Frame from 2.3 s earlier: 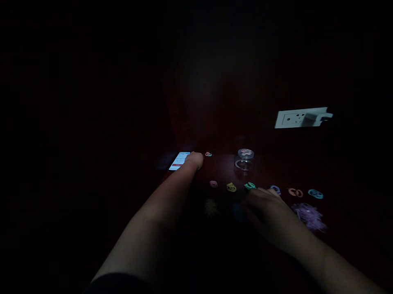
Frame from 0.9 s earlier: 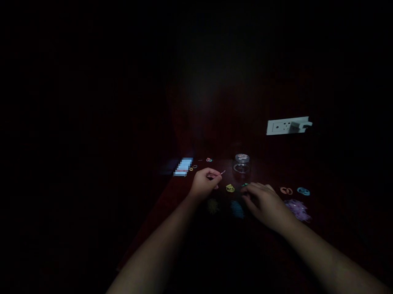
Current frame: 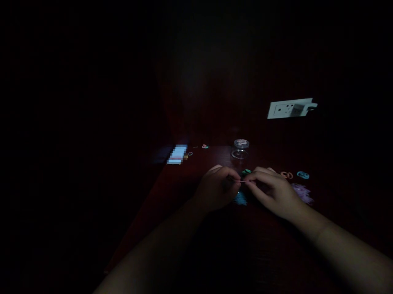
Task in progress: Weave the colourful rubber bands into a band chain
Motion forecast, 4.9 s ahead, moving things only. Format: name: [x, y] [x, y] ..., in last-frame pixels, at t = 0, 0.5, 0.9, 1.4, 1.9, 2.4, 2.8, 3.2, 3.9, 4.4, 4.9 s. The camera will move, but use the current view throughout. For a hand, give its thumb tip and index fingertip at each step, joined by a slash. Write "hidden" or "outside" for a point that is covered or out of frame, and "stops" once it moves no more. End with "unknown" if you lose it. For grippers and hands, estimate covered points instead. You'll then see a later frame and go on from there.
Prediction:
small pink rubber band: [242, 181] [243, 181] [243, 181] [245, 183] [246, 183] [246, 182] [244, 182] [256, 178] [267, 189] hidden hidden
left hand: [238, 183]/[239, 181] [238, 182]/[240, 181] [238, 182]/[239, 181] [243, 186]/[241, 183] [242, 184]/[240, 184] [241, 184]/[240, 184] [241, 184]/[239, 184] [239, 183]/[237, 185] [237, 183]/[236, 184] [233, 180]/[233, 181] [224, 172]/[223, 174]
right hand: [247, 183]/[244, 184] [248, 184]/[245, 186] [248, 183]/[245, 184] [250, 184]/[248, 186] [250, 186]/[247, 182] [251, 183]/[249, 185] [251, 183]/[248, 185] [262, 178]/[262, 180] [269, 189]/[267, 191] [267, 185]/[266, 189] [263, 188]/[261, 190]

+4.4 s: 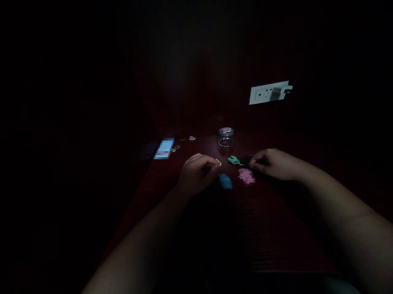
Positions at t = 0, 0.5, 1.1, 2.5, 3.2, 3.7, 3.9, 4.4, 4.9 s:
left hand: [218, 165]/[218, 167] [208, 159]/[208, 161] [190, 151]/[192, 152] [187, 145]/[191, 141] [195, 141]/[192, 138] [192, 141]/[190, 139] [193, 143]/[191, 141] [188, 140]/[190, 140] [227, 159]/[223, 159]
right hand: [251, 167]/[250, 171] [247, 170]/[246, 173] [248, 171]/[247, 175] [238, 163]/[237, 171] [238, 163]/[237, 171] [239, 162]/[238, 169] [239, 162]/[238, 171] [238, 163]/[238, 171] [230, 166]/[228, 165]

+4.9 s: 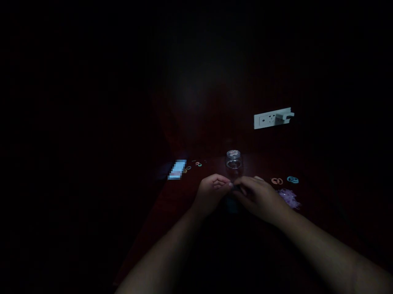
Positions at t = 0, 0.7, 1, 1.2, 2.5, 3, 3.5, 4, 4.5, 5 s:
left hand: [232, 185]/[229, 184] [231, 193]/[233, 187] [232, 193]/[234, 189] [233, 194]/[233, 187] [230, 191]/[230, 192] [232, 195]/[232, 189] [232, 194]/[231, 192] stops
right hand: [235, 192]/[233, 190] [237, 190]/[236, 194] stops

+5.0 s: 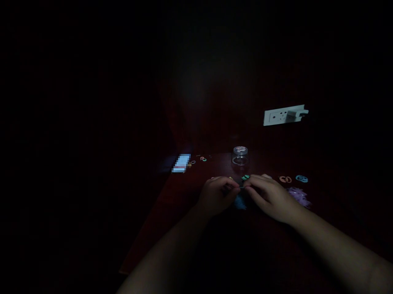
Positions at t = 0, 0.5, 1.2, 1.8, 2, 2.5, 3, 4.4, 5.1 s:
small blue rubber band: [241, 188] [241, 188] [241, 190] [242, 189] [241, 189] [241, 189] [241, 193] [240, 197] hidden
left hand: [239, 189]/[238, 188] [240, 191]/[238, 190] [238, 191]/[235, 191] [238, 191]/[236, 190] [237, 191]/[236, 190] [237, 191]/[237, 190] [238, 192]/[238, 189] [229, 194]/[228, 194] [221, 187]/[222, 187]
right hand: [246, 188]/[245, 192] [245, 188]/[246, 191] [245, 189]/[248, 193] [246, 188]/[249, 193] [247, 188]/[249, 194] [246, 189]/[249, 194] [247, 191]/[249, 195] [246, 195]/[247, 199] [246, 197]/[245, 199]

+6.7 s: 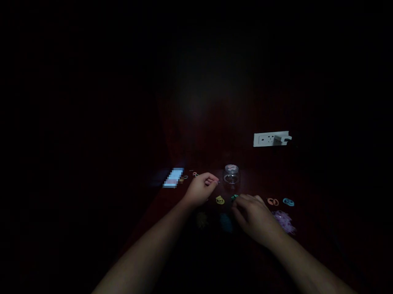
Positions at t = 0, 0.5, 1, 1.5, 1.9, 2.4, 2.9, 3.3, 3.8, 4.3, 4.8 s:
small blue rubber band: [219, 182] [231, 204] [230, 206] [230, 207] [231, 206] [229, 206] [229, 207] [230, 208] [229, 208] [228, 211] [227, 214]
left hand: [217, 182]/[217, 182] [228, 208]/[228, 207] [227, 207]/[227, 205] [227, 209]/[228, 206] [227, 208]/[228, 205] [225, 207]/[226, 206] [227, 211]/[228, 207] [226, 209]/[226, 209] [225, 209]/[226, 209] [225, 212]/[226, 213] [222, 216]/[224, 216]
right hand: [235, 208]/[235, 212] [234, 207]/[231, 203] [235, 208]/[233, 209] [234, 207]/[232, 210] [234, 209]/[231, 206] [234, 208]/[232, 210] [234, 209]/[233, 212] [234, 208]/[233, 212] [234, 209]/[234, 214] [232, 209]/[233, 214] [231, 214]/[232, 217]

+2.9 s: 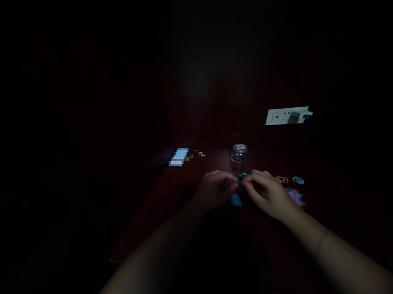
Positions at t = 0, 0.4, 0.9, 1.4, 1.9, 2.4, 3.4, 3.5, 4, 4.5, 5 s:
small blue rubber band: [240, 182] [240, 183] [240, 183] [238, 186] [237, 189] [237, 191] [236, 191] [237, 190] [236, 190] stops
left hand: [237, 186]/[238, 182] [236, 184]/[237, 184] [235, 184]/[236, 184] [235, 187]/[236, 188] [232, 191]/[233, 191] [234, 192]/[234, 192] [232, 190]/[232, 190] [232, 190]/[232, 190] [233, 191]/[233, 191] [233, 192]/[233, 193] [232, 195]/[232, 195]
right hand: [245, 184]/[243, 187] [245, 184]/[244, 187] [245, 185]/[244, 189] [243, 185]/[243, 189] [241, 189]/[242, 192] [240, 191]/[242, 195] stops

